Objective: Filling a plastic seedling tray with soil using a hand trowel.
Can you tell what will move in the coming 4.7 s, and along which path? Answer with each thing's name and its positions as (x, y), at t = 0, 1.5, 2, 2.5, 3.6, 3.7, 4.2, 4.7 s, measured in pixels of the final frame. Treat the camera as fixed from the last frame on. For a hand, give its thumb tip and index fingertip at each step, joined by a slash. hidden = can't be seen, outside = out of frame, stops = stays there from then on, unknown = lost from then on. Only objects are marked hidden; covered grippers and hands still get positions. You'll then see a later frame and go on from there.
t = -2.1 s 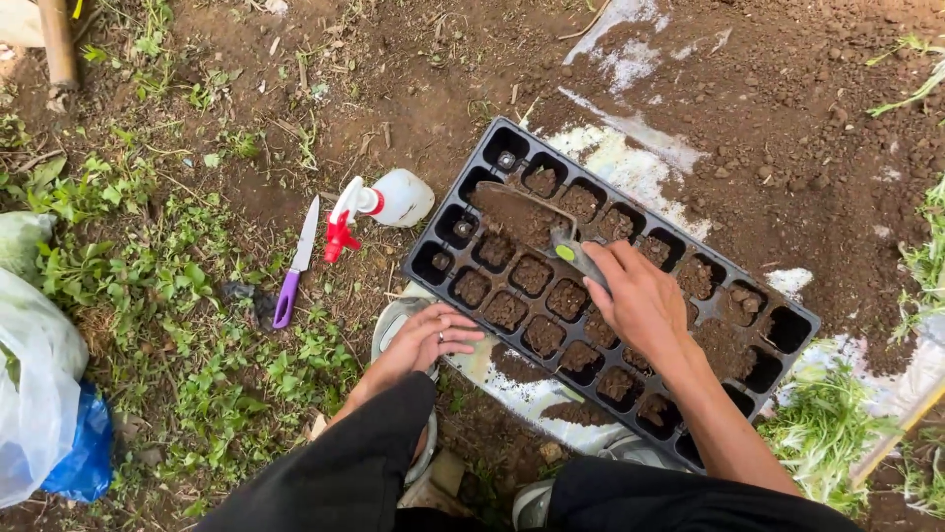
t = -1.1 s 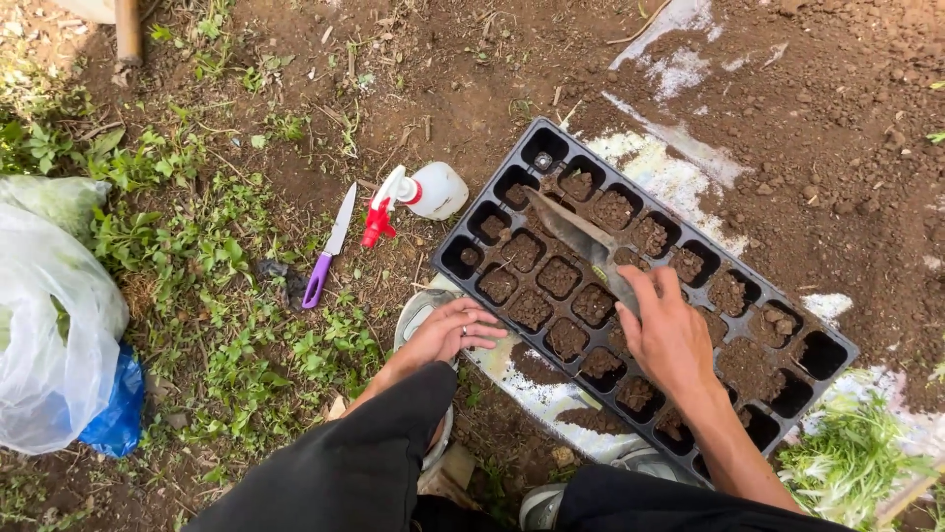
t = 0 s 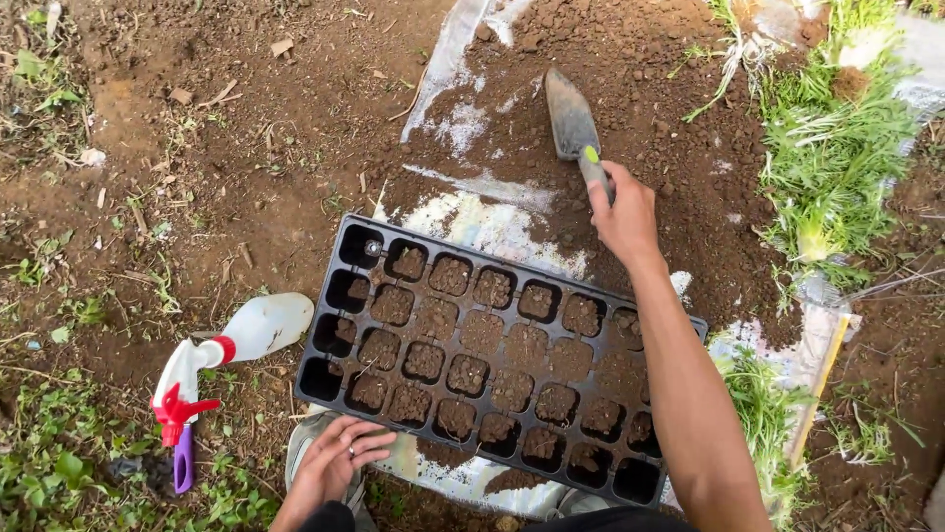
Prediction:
hand trowel with grey and green handle: (577, 136) (663, 211) (633, 425) (585, 472) (598, 472) (622, 477) (502, 445) (537, 406)
left hand: (349, 434)/(364, 424) (349, 432)/(363, 427) (344, 439)/(360, 433) (345, 447)/(358, 441) (347, 451)/(352, 451) (345, 456)/(353, 455) (343, 443)/(353, 437) (355, 446)/(362, 444)
right hand: (593, 181)/(597, 163) (693, 273)/(700, 236) (678, 500)/(680, 460) (635, 531)/(631, 499) outside/(644, 506) outside/(671, 523) (558, 501)/(543, 472) (583, 462)/(581, 430)

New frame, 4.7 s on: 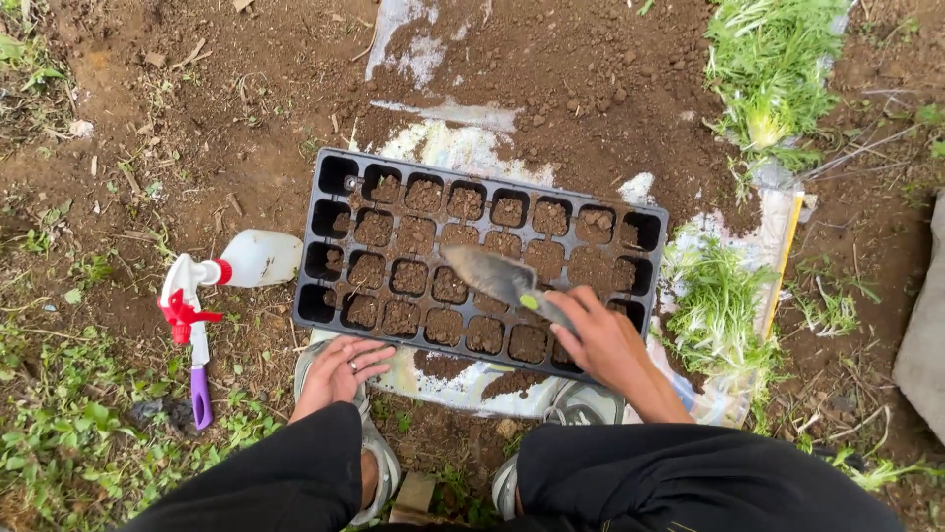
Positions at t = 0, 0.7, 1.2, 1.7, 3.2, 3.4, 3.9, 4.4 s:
hand trowel with grey and green handle: (509, 284) (633, 113) (684, 33) (681, 72) (632, 356) (647, 363) (603, 349) (679, 285)
right hand: (556, 327)/(550, 299) (661, 151)/(663, 131) (709, 60)/(702, 72) (707, 117)/(718, 90) (665, 424)/(673, 399) (674, 432)/(677, 409) (638, 410)/(634, 385) (697, 354)/(710, 321)

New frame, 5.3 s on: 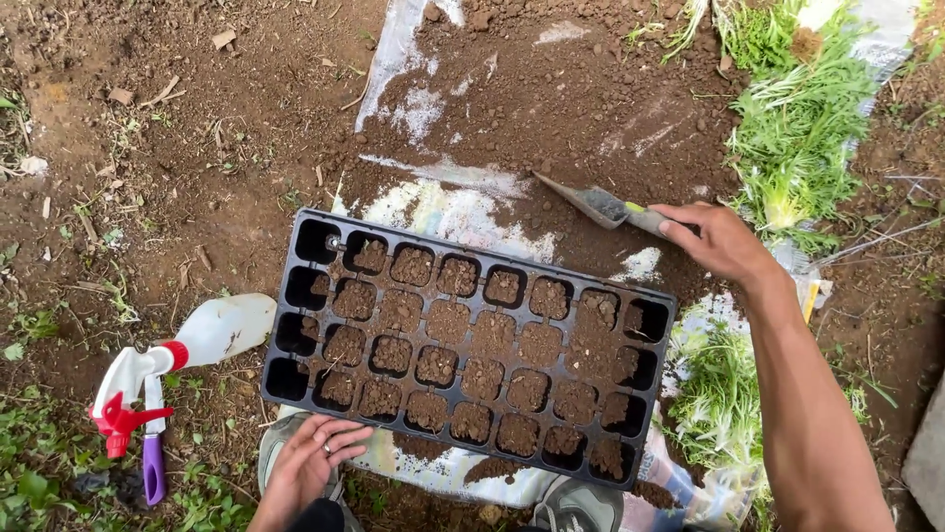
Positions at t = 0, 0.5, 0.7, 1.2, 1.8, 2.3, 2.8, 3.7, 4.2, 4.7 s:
hand trowel with grey and green handle: (610, 208) (586, 241) (622, 216) (612, 224) (629, 223) (624, 179) (688, 318) (636, 426) (647, 381) (677, 386)
right hand: (663, 229)/(645, 207) (630, 246)/(618, 238) (669, 228)/(665, 226) (654, 241)/(657, 218) (670, 242)/(675, 218) (660, 202)/(665, 179) (725, 370)/(747, 346) (634, 500)/(658, 488) (645, 456)/(669, 438) (667, 455)/(697, 437)

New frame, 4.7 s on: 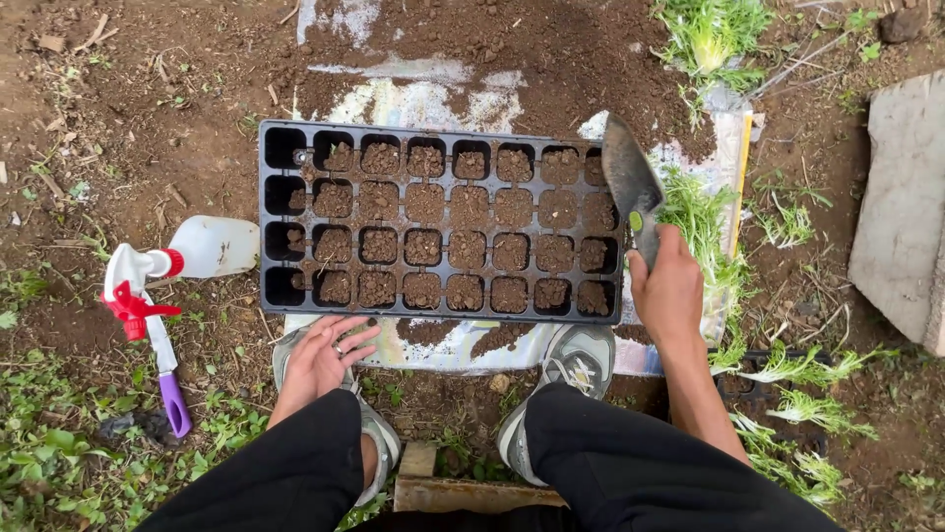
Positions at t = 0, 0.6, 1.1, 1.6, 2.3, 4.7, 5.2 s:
hand trowel with grey and green handle: (633, 194) (506, 213) (399, 273) (421, 241) outside outside outside
left hand: (327, 332)/(340, 320) (327, 331)/(334, 322) (320, 331)/(327, 324) (320, 328)/(329, 320) (337, 336)/(345, 327) (334, 353)/(338, 358) (333, 335)/(341, 328)
right hand: (635, 258)/(657, 234) (537, 263)/(538, 224) (441, 310)/(434, 276) (470, 278)/(457, 246) outside outside outside

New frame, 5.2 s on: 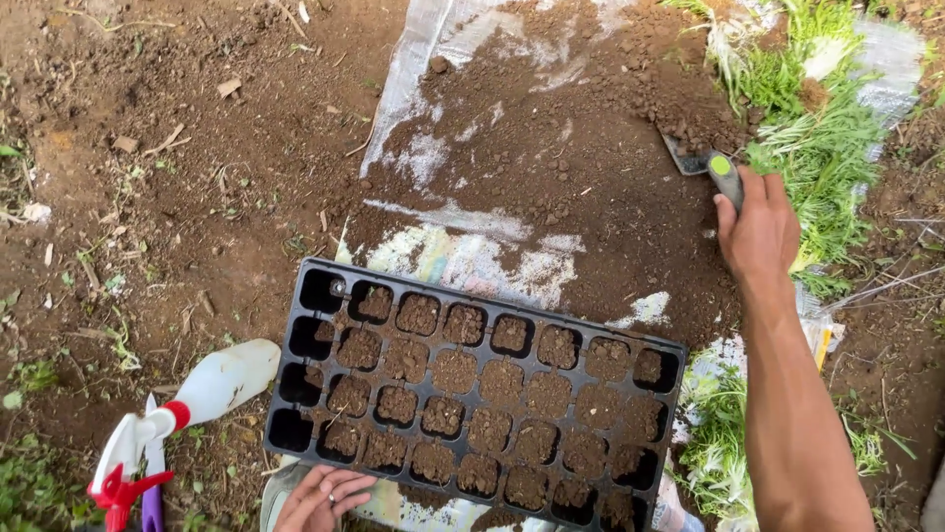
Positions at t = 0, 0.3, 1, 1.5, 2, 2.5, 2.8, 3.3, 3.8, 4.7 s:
hand trowel with grey and green handle: (703, 151) (654, 232) (389, 389) (359, 370) (344, 344) (327, 333) (332, 344) (344, 344) (514, 267) (662, 220)
left hand: (328, 480)/(339, 472) (323, 491)/(341, 480) (315, 505)/(339, 473) (300, 513)/(324, 483) (304, 509)/(310, 499) (300, 512)/(309, 503) (299, 513)/(306, 507) (307, 506)/(331, 476) (313, 502)/(333, 483) (322, 486)/(332, 478)
right hand: (722, 195)/(742, 168) (683, 281)/(701, 246) (447, 409)/(440, 379) (412, 387)/(417, 359) (397, 369)/(393, 324) (379, 351)/(382, 312) (385, 374)/(388, 327) (394, 385)/(395, 346) (552, 315)/(557, 276) (694, 259)/(702, 230)

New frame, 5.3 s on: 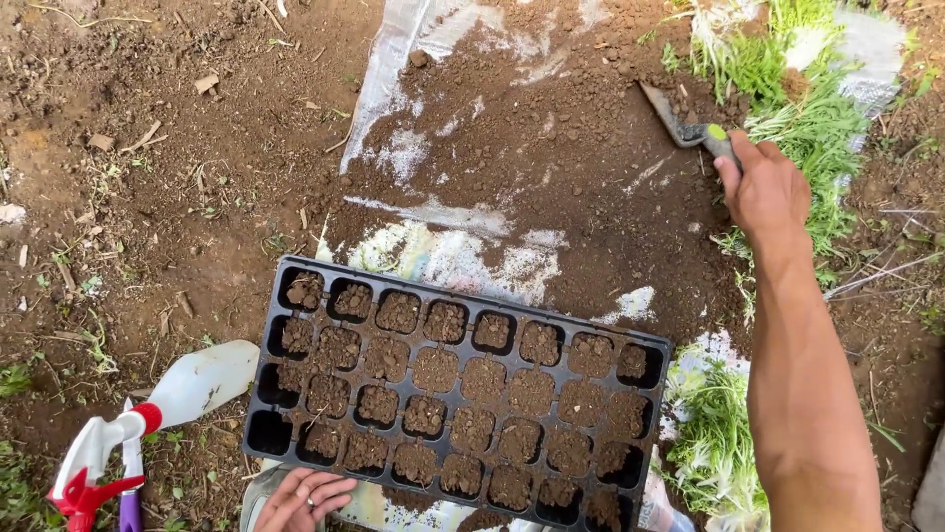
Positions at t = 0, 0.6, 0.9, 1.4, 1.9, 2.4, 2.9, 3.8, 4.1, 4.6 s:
hand trowel with grey and green handle: (690, 129) (615, 202) (509, 316) (308, 424) (284, 412) (300, 452) (517, 301) (678, 253) (658, 316) (634, 266)
left hand: (303, 485)/(315, 474) (300, 488)/(317, 477) (290, 499)/(303, 497) (287, 507)/(295, 508) (284, 510)/(293, 503) (290, 505)/(314, 471) (289, 509)/(305, 491) (306, 492)/(322, 475) stops
right hand: (721, 156)/(724, 152) (654, 244)/(668, 215) (563, 353)/(557, 312) (374, 421)/(352, 383) (363, 399)/(315, 375) (360, 473)/(348, 443) (547, 372)/(555, 342) (693, 313)/(700, 292) (713, 356)/(698, 328) (674, 295)/(677, 277)

